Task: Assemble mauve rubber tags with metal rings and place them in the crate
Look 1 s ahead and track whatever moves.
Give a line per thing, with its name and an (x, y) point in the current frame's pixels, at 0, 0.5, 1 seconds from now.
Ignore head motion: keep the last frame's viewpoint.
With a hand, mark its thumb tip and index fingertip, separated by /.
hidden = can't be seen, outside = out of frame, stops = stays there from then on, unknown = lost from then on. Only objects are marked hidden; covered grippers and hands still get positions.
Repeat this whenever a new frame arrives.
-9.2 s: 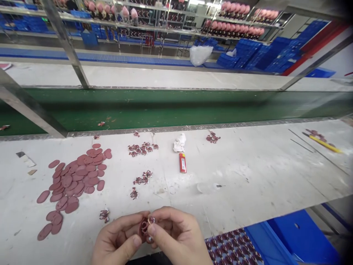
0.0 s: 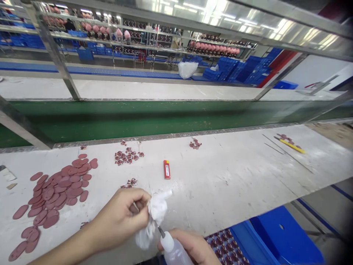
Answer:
crumpled white tissue: (153, 217) (178, 154) (156, 186)
left hand: (150, 206)/(150, 217) (181, 153)/(179, 148) (153, 177)/(152, 173)

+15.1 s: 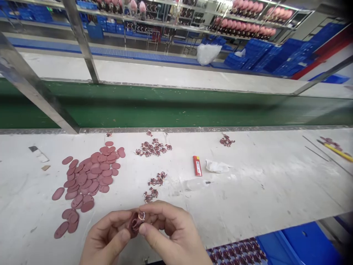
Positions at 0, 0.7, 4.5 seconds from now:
mauve rubber tag with metal ring: (136, 222) (145, 222) hidden
right hand: (141, 225)/(137, 215) (147, 226)/(144, 213) (217, 205)/(189, 205)

